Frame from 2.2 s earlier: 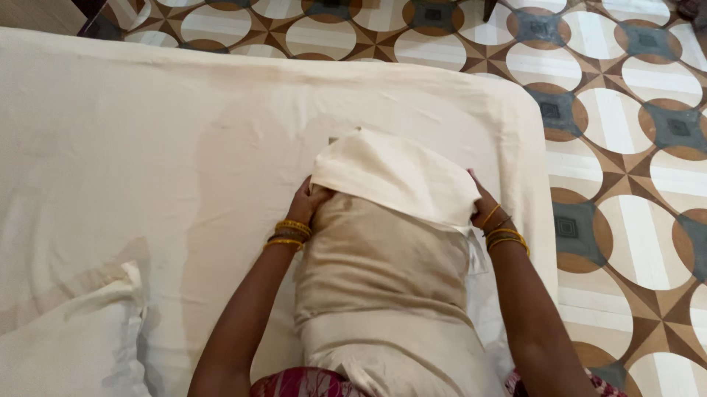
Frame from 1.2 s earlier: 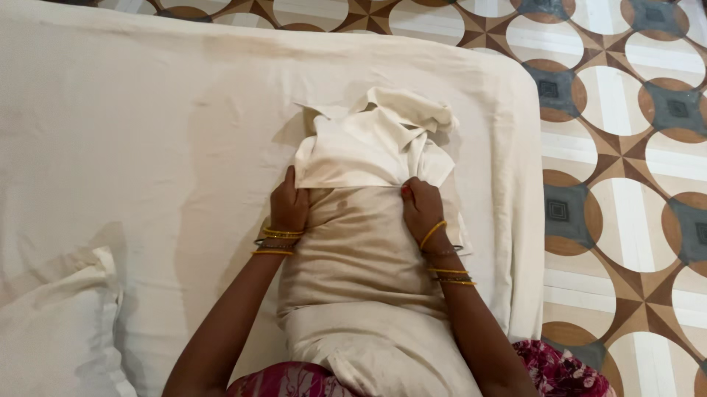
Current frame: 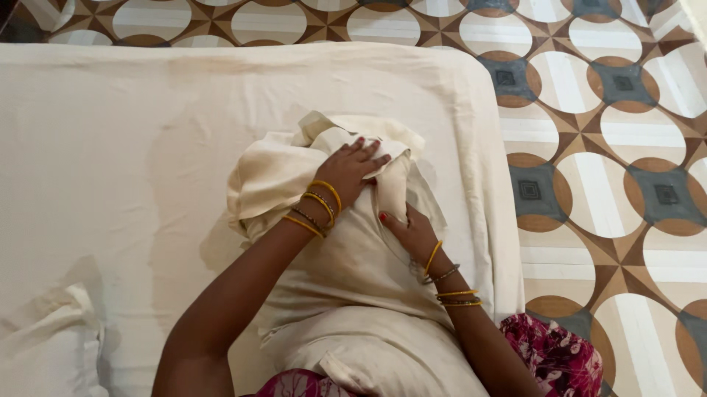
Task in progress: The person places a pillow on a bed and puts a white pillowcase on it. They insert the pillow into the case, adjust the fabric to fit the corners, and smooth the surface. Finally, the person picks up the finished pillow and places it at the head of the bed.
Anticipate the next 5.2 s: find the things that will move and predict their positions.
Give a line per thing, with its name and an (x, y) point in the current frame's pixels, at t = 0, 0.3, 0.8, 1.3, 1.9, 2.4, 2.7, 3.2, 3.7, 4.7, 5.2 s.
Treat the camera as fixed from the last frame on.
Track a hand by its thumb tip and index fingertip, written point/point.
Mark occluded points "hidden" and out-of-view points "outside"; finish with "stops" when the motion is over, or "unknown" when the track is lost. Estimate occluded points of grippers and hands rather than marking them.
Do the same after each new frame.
beige pillow: (348, 276) (343, 287) (333, 291) (346, 295) (343, 285) (338, 272) (343, 282) (343, 278) (335, 274) (333, 261) (353, 245)
white pillowcase: (315, 171) (321, 174) (310, 176) (310, 185) (313, 176) (313, 171) (314, 182) (320, 181) (320, 180) (326, 155) (342, 136)
left hand: (370, 175)/(388, 157) (390, 214)/(404, 201) (367, 218)/(383, 198) (382, 231)/(377, 220) (381, 226)/(380, 219) (341, 202)/(347, 183) (359, 235)/(367, 227) (341, 246)/(345, 239) (306, 234)/(314, 221) (229, 180)/(226, 162) (262, 176)/(251, 156)
right hand: (383, 216)/(388, 203) (364, 229)/(368, 199) (346, 220)/(348, 193) (349, 215)/(354, 208) (344, 238)/(342, 212) (353, 215)/(369, 212) (355, 217)/(363, 211) (356, 214)/(361, 200) (363, 217)/(368, 200) (381, 189)/(410, 162) (403, 176)/(404, 161)

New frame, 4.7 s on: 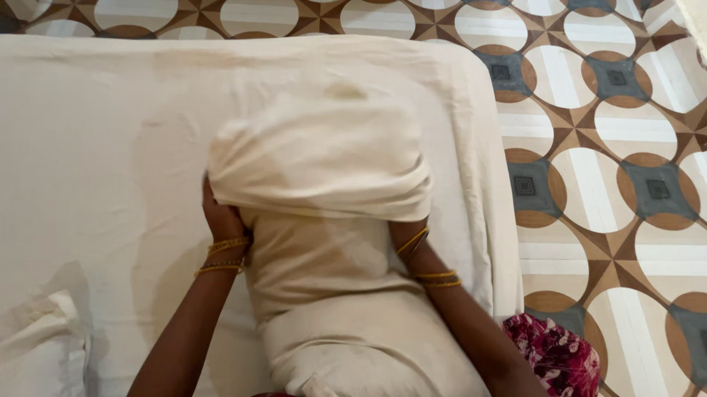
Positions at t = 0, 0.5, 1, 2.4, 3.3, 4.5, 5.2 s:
beige pillow: (331, 265) (351, 247) (362, 263) (347, 247) (357, 247) (367, 278) (370, 244)
white pillowcase: (323, 154) (339, 134) (364, 119) (352, 122) (353, 133) (329, 147) (336, 134)
left hand: (220, 181)/(216, 162) (255, 176)/(243, 155) (293, 168)/(278, 119) (309, 185)/(312, 167) (341, 218)/(341, 206) (381, 246)/(380, 243) (331, 186)/(337, 173)
right hand: (380, 189)/(411, 161) (402, 174)/(403, 158) (311, 190)/(346, 152) (326, 165)/(325, 158) (344, 166)/(343, 156) (320, 190)/(316, 176) (417, 171)/(428, 178)

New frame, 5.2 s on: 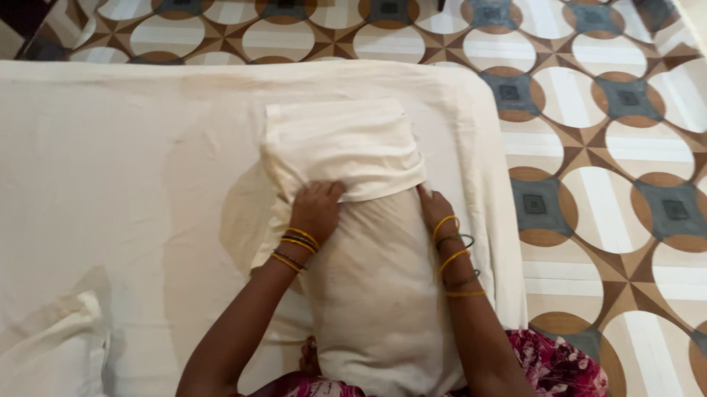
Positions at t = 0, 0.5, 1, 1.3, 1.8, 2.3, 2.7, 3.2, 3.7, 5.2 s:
beige pillow: (373, 254) (355, 269) (362, 307) (350, 289) (341, 280) (350, 278) (353, 280) (354, 259) (355, 281) (349, 261)
white pillowcase: (342, 149) (308, 152) (298, 173) (284, 171) (305, 183) (285, 158) (288, 175) (280, 165) (271, 179) (312, 163)
left hand: (336, 197)/(342, 185) (358, 178)/(362, 163) (378, 245)/(376, 235) (391, 201)/(370, 196) (309, 66)/(299, 47) (381, 203)/(369, 179) (372, 196)/(371, 187) (359, 185)/(355, 178) (378, 201)/(375, 200) (318, 207)/(314, 205)
right hand: (420, 184)/(431, 192) (350, 215)/(379, 200) (370, 226)/(368, 206) (354, 233)/(379, 215) (347, 232)/(356, 212) (353, 222)/(368, 210) (356, 225)/(362, 206) (376, 201)/(361, 193) (341, 226)/(329, 215) (399, 224)/(387, 215)

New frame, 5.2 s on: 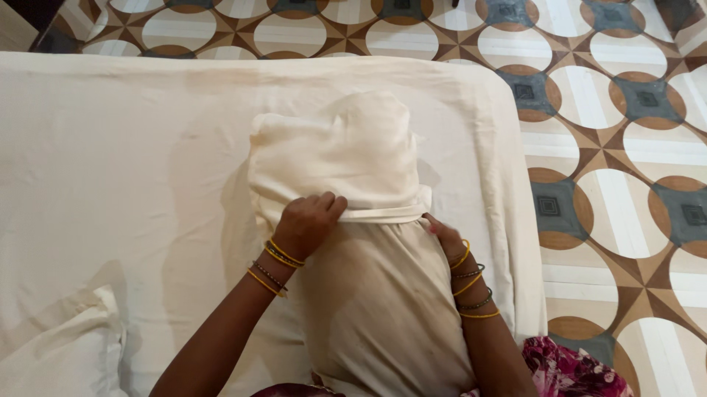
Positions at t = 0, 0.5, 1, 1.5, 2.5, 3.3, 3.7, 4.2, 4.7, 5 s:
beige pillow: (370, 265) (389, 296) (354, 261) (355, 267) (397, 274) (371, 248) (427, 166) (382, 258) (382, 247) (393, 230)
white pillowcase: (334, 163) (336, 160) (332, 163) (337, 163) (386, 144) (341, 159) (353, 67) (340, 175) (357, 199) (391, 191)
left hand: (339, 208)/(336, 207) (392, 259)/(394, 258) (267, 229)/(265, 231) (288, 248)/(299, 252) (375, 243)/(368, 217) (309, 245)/(306, 243) (335, 168)/(334, 165) (264, 229)/(281, 228) (343, 252)/(340, 252) (314, 251)/(312, 251)
right hand: (421, 228)/(408, 219) (414, 215)/(413, 204) (408, 210)/(414, 192) (297, 243)/(276, 210) (338, 264)/(319, 248) (433, 229)/(431, 219) (423, 210)/(435, 181) (437, 260)/(435, 213) (395, 283)/(371, 264) (374, 318)/(361, 303)

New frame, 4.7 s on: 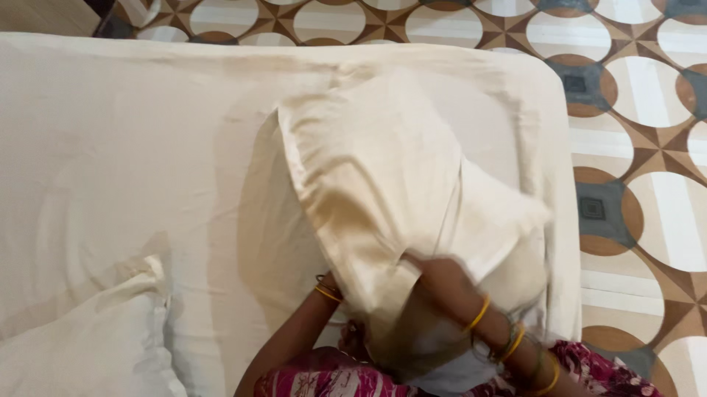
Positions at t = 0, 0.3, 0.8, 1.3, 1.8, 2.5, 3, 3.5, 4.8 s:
beige pillow: (414, 237) (427, 220) (428, 233) (435, 235) (427, 213) (419, 213) (479, 187) (421, 209) (412, 206)
white pillowcase: (392, 187) (427, 182) (424, 199) (421, 191) (422, 194) (416, 198) (501, 88) (419, 122) (411, 124)
left hand: (374, 239)/(371, 239) (346, 236)/(344, 236) (354, 204)/(357, 199) (496, 275)/(493, 261) (502, 353)/(518, 341) (416, 298)/(450, 279) (455, 309)/(453, 272) (442, 332)/(456, 315) (464, 171)/(469, 169)
right hand: (426, 273)/(403, 253) (403, 305)/(390, 289) (544, 269)/(549, 258) (493, 285)/(493, 266) (446, 286)/(432, 261) (465, 292)/(454, 260) (452, 213)/(461, 171) (486, 228)/(494, 212) (455, 226)/(453, 207)

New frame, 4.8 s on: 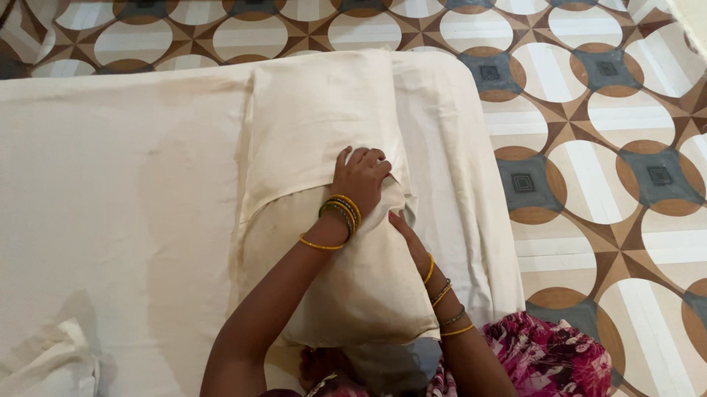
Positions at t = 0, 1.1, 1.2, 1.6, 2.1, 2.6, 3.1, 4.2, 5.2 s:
beige pillow: (337, 215) (319, 221) (319, 219) (312, 225) (336, 225) (356, 215) (349, 208) (353, 195) (391, 178)
white pillowcase: (323, 132) (317, 127) (316, 125) (315, 131) (319, 132) (343, 111) (334, 120) (326, 115) (350, 112)
left hand: (381, 172)/(386, 169) (368, 196)/(379, 177) (371, 198)/(381, 180) (374, 219)/(379, 204) (345, 203)/(329, 173) (348, 206)/(356, 195) (261, 202)/(258, 197) (294, 186)/(295, 187) (319, 222)/(320, 212)
right hand: (385, 226)/(383, 207) (351, 205)/(352, 195) (362, 200)/(358, 189) (370, 195)/(379, 185) (388, 243)/(382, 220) (416, 194)/(410, 189) (421, 190)/(425, 192) (297, 219)/(306, 182) (337, 155)/(347, 139)

